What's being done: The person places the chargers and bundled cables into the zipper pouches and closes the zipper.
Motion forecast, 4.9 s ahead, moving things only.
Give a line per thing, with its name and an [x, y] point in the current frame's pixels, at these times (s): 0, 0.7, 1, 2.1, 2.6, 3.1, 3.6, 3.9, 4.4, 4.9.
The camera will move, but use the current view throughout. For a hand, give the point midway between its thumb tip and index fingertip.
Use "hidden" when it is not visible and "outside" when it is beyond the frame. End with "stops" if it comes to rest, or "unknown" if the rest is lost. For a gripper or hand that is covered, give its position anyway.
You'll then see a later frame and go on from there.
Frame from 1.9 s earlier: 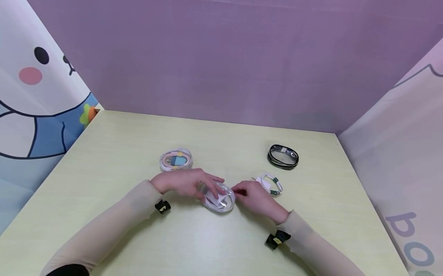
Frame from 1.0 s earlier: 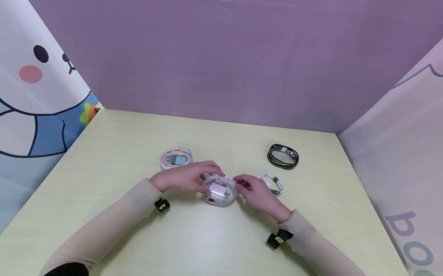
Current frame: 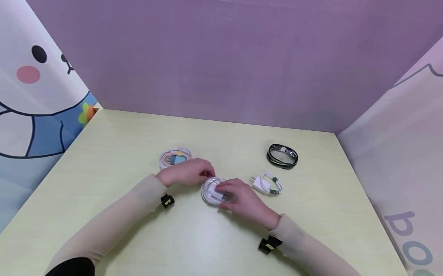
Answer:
clear round zipper pouch with white rim: [217, 191] [217, 185] [216, 184] [216, 185] [217, 185] [217, 186] [218, 186] [220, 187] [223, 182] [227, 179]
coiled white cable with red ties: [215, 193] [215, 187] [214, 186] [215, 188] [215, 188] [216, 188] [216, 188] [218, 189] [221, 184] [224, 182]
white charger plug: [217, 192] [216, 185] [216, 184] [217, 184] [217, 185] [216, 186] [217, 186] [218, 186] [222, 182] [225, 180]
left hand: [211, 180] [211, 172] [209, 172] [204, 174] stops
right hand: [216, 199] [219, 189] [213, 190] [213, 185] [221, 173] [218, 174] [220, 174] [223, 174] [228, 170] [231, 166]

